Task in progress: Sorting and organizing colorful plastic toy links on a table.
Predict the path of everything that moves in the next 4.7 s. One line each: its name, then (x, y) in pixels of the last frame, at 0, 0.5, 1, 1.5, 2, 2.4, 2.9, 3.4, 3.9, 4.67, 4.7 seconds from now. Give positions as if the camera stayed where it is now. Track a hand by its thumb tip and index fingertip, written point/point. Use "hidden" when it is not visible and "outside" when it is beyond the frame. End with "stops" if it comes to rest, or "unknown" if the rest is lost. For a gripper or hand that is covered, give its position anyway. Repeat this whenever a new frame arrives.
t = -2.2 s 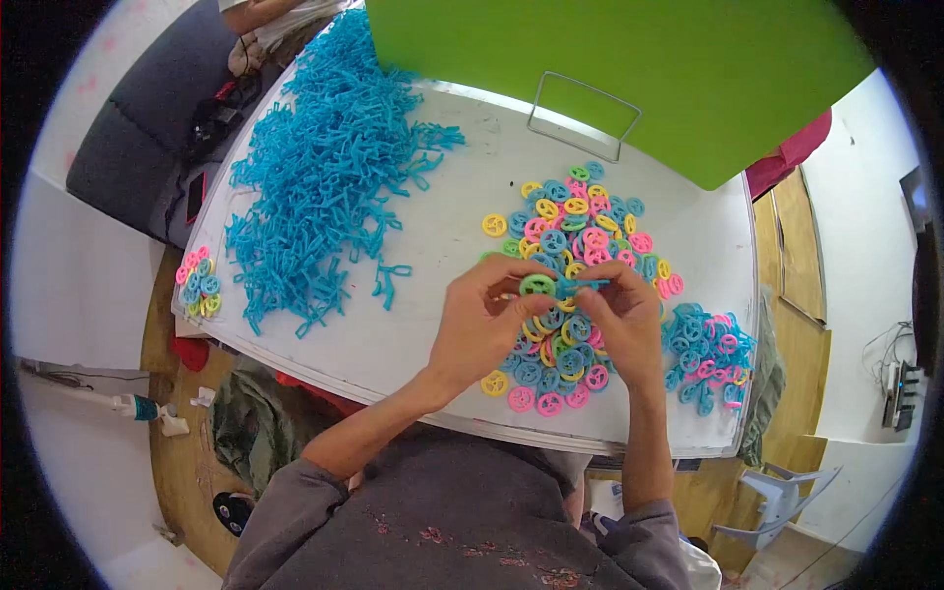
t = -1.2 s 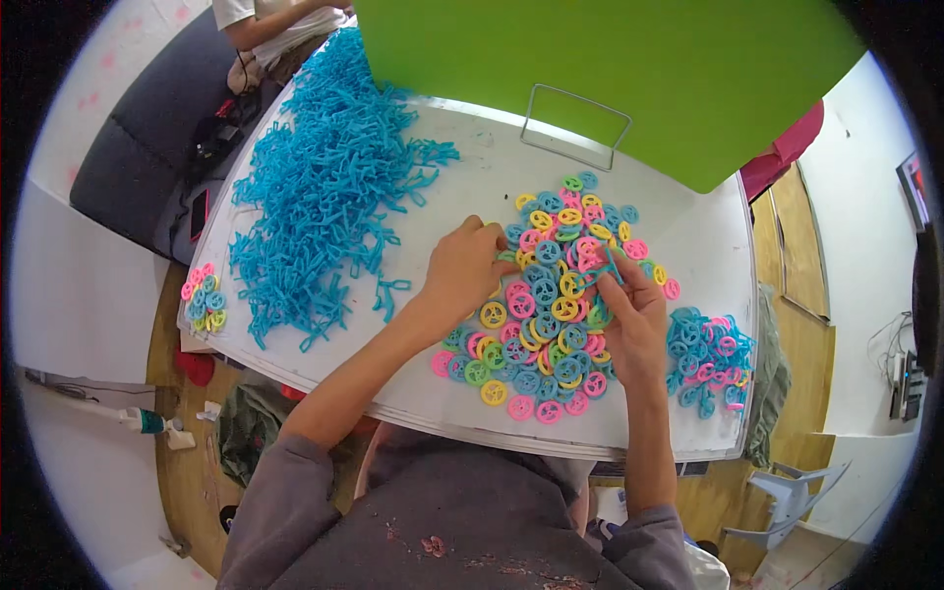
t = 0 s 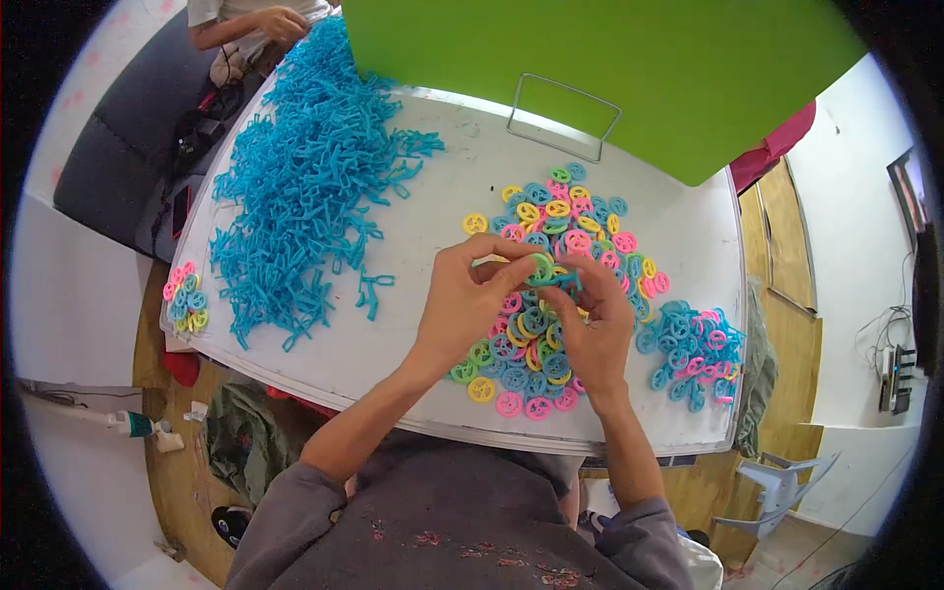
blue plastic toy frame: (562, 279) (563, 281) (563, 281) (578, 295) (709, 318) (699, 317) (699, 317) hidden hidden hidden hidden
green plastic wheel: (540, 267) (541, 268) (541, 268) (562, 298) (640, 317) (697, 332) stops
blue plastic toy frame: (372, 289) (372, 289) (372, 289) (372, 289) (499, 311) (611, 330) (720, 347) (698, 342) hidden hidden hidden
left hand: (529, 270)/(532, 256) (523, 267)/(527, 257) (522, 268)/(524, 259) (527, 299)/(532, 274) (378, 288)/(389, 270) (504, 330)/(519, 327) (634, 325)/(661, 289) (605, 305)/(636, 276) (659, 307)/(676, 285) (612, 344)/(630, 309) (607, 344)/(628, 307)
right hand: (550, 291)/(557, 262) (550, 286)/(552, 271) (555, 286)/(560, 268) (596, 305)/(591, 287) (722, 316)/(724, 299) (615, 335)/(588, 320) (714, 354)/(709, 342) (691, 342)/(683, 331) (694, 330)/(686, 319) (666, 330)/(659, 326) (665, 330)/(660, 327)

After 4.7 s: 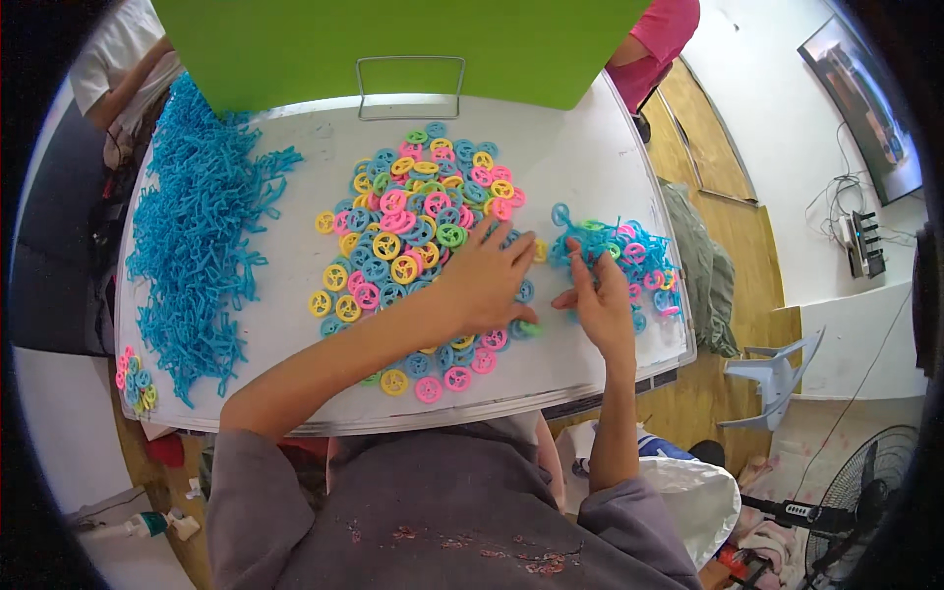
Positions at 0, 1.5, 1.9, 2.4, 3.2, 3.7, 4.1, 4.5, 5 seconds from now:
blue plastic toy frame: hidden (462, 215) (456, 227) (450, 232) (438, 234) (432, 244) (440, 243) (449, 235) (477, 215)
blue plastic wheel: hidden (363, 217) (383, 222) (394, 232) (402, 235) (400, 244) (407, 240) (408, 239) (430, 242)
left hand: (520, 293)/(529, 250) (362, 223)/(360, 203) (383, 228)/(392, 206) (388, 226)/(393, 215) (390, 230)/(400, 206) (383, 242)/(398, 219) (390, 237)/(405, 224) (403, 242)/(410, 221) (358, 209)/(353, 197)
right hand: (576, 261)/(572, 259) (440, 227)/(438, 211) (433, 241)/(437, 222) (424, 245)/(431, 230) (420, 239)/(421, 227) (417, 250)/(420, 237) (425, 246)/(427, 229) (443, 243)/(430, 226) (456, 231)/(451, 218)

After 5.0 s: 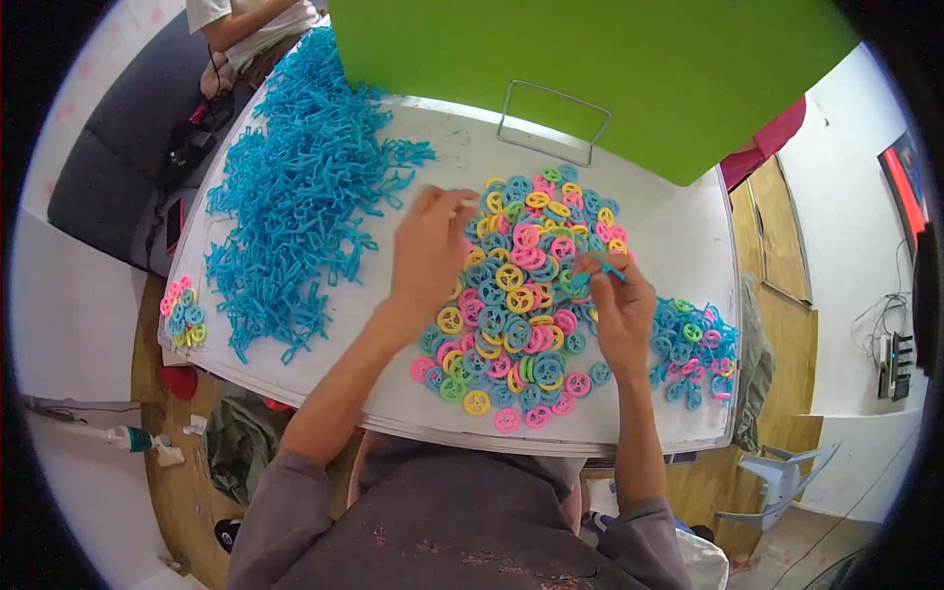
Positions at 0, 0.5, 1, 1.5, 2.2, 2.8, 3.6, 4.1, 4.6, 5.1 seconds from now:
blue plastic toy frame: (597, 268) (579, 276) (567, 280) (571, 266) (575, 266) (574, 299) (683, 306) hidden hidden hidden
blue plastic wheel: (554, 282) (571, 291) (588, 300) hidden hidden hidden hidden hidden hidden hidden
blue plastic wheel: hidden (510, 245) (522, 270) (538, 270) (545, 270) (540, 298) hidden hidden hidden hidden
blue plastic toy frame: hidden hidden hidden hidden hidden hidden hidden (314, 247) (524, 362) (599, 322)
left hand: (491, 228)/(486, 214) (495, 239)/(496, 224) (521, 268)/(526, 257) (522, 269)/(534, 256) (527, 268)/(537, 255) (533, 306)/(549, 279) (340, 261)/(340, 237) (315, 258)/(314, 239) (501, 358)/(518, 345) (522, 380)/(532, 363)
right hand: (583, 280)/(582, 267) (568, 288)/(571, 276) (557, 292)/(559, 280) (562, 272)/(561, 269) (565, 272)/(566, 271) (572, 304)/(578, 295) (678, 307)/(688, 309) (693, 304)/(706, 289) (516, 368)/(518, 327) (591, 327)/(589, 322)

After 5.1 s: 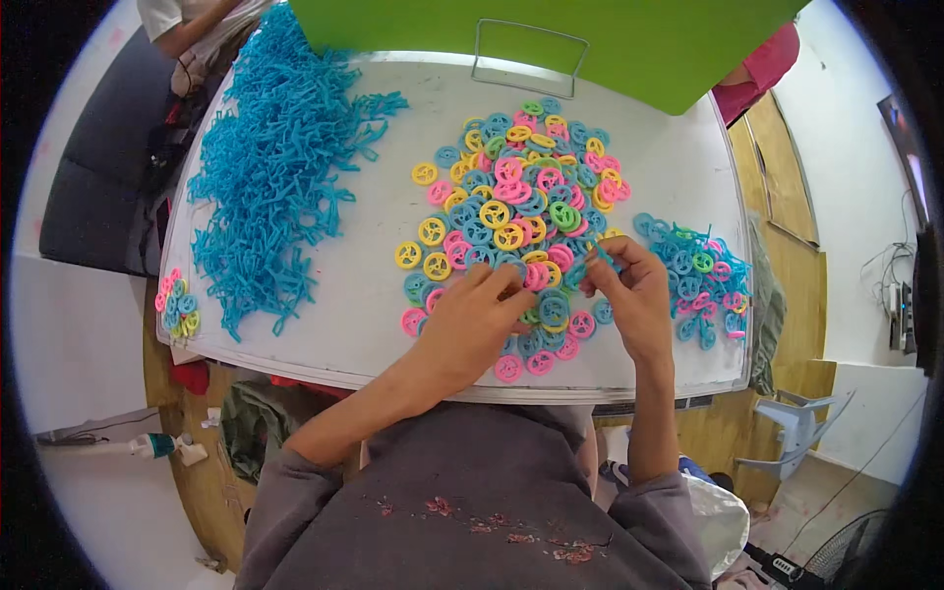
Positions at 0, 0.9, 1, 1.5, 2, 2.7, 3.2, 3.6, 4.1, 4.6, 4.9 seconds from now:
blue plastic toy frame: (596, 255) (584, 264) (575, 269) (569, 260) (566, 247) (545, 261) (543, 258) (541, 266) (540, 271) (539, 277) (538, 281)
green plastic wheel: hidden (531, 262) (535, 268) (527, 262) (530, 260) (514, 255) (517, 253) (517, 258) (521, 257) (518, 272) (504, 264)
left hand: (520, 324)/(528, 305) (518, 261)/(525, 240) (523, 263)/(530, 242) (515, 254)/(522, 235) (511, 267)/(518, 239) (502, 250)/(512, 229) (502, 247)/(509, 230) (505, 251)/(511, 237) (500, 251)/(513, 241) (506, 277)/(503, 240) (507, 278)/(514, 249)
right hand: (588, 261)/(586, 255) (562, 277)/(570, 255) (553, 283)/(563, 261) (550, 275)/(554, 254) (550, 264)/(547, 239) (539, 262)/(547, 247) (537, 257)/(538, 256) (534, 261)/(537, 266) (549, 267)/(541, 265) (563, 277)/(558, 269) (551, 307)/(545, 272)

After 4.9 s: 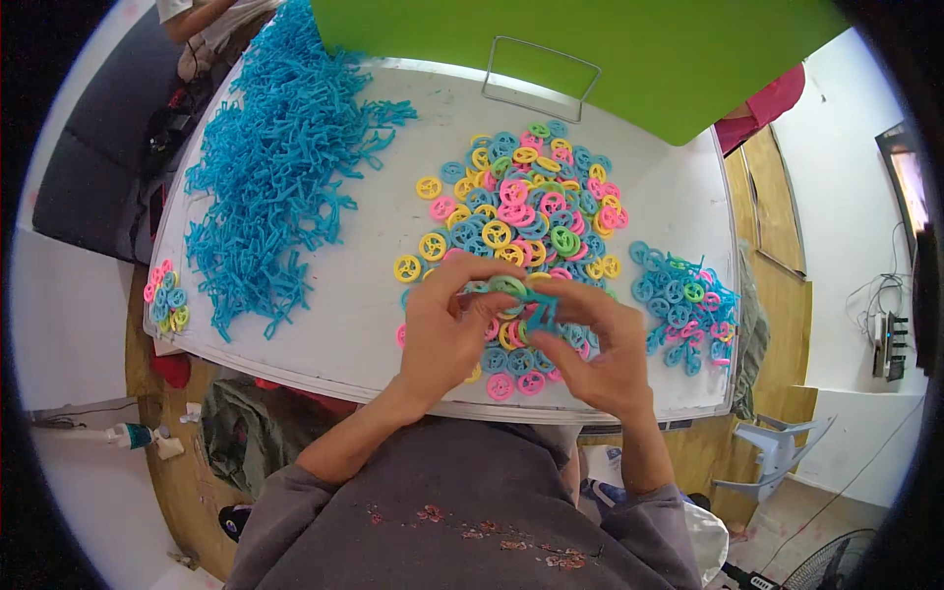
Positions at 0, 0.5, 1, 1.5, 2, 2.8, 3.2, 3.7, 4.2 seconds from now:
blue plastic toy frame: (538, 305) (627, 298) (595, 301) (569, 308) (557, 309) (558, 282) (554, 284) (545, 303) (696, 257)
green plastic wheel: hidden hidden (537, 292) (530, 292) (520, 291) (527, 290) (527, 289) (502, 301) (681, 252)
left hand: (507, 300)/(516, 272) (534, 334)/(544, 312) (525, 294)/(529, 281) (524, 295)/(533, 278) (513, 293)/(528, 273) (505, 290)/(532, 270) (501, 287)/(526, 271) (512, 307)/(529, 277) (337, 207)/(329, 191)
right hand: (549, 331)/(546, 297) (608, 304)/(614, 281) (588, 309)/(593, 291) (565, 317)/(563, 297) (554, 316)/(556, 298) (551, 293)/(541, 282) (545, 294)/(540, 283) (554, 309)/(555, 290) (703, 255)/(709, 249)

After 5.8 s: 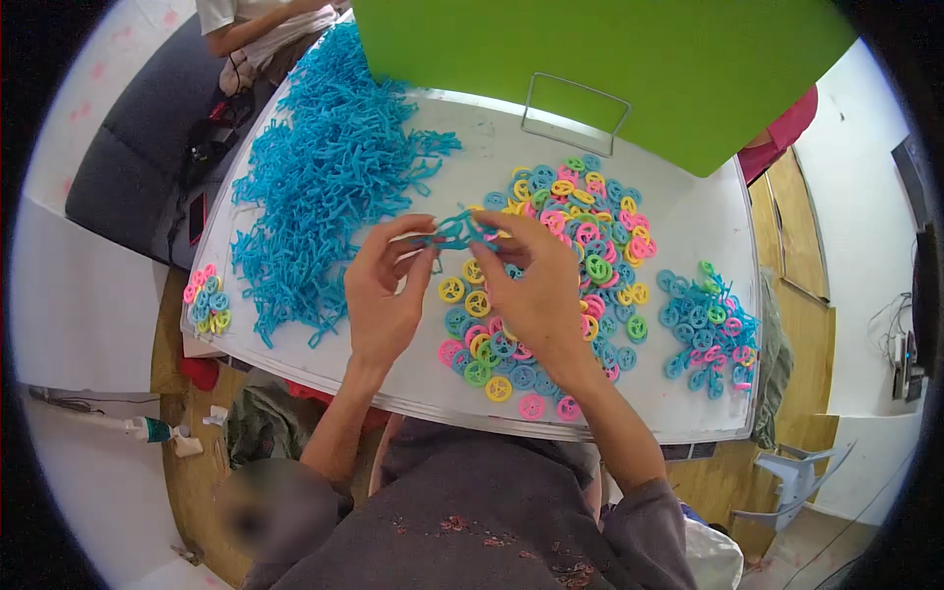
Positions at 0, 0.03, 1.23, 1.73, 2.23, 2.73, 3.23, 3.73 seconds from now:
blue plastic toy frame: (469, 226) (473, 221) (531, 260) (552, 281) (540, 295) (547, 293) (539, 281) (540, 273)
yellow plastic wheel: hidden hidden (468, 261) (483, 266) (497, 279) (502, 279) (513, 272) (513, 272)
left hand: (428, 252)/(429, 226) (424, 253)/(424, 227) (472, 266)/(470, 238) (488, 273)/(494, 263) (499, 269)/(504, 261) (501, 277)/(507, 266) (505, 272)/(515, 262) (504, 264)/(513, 259)
right hand: (475, 249)/(477, 220) (483, 244)/(485, 216) (531, 273)/(529, 245) (544, 285)/(539, 271) (545, 299)/(527, 279) (542, 295)/(534, 278) (535, 288)/(536, 268) (529, 281)/(529, 269)

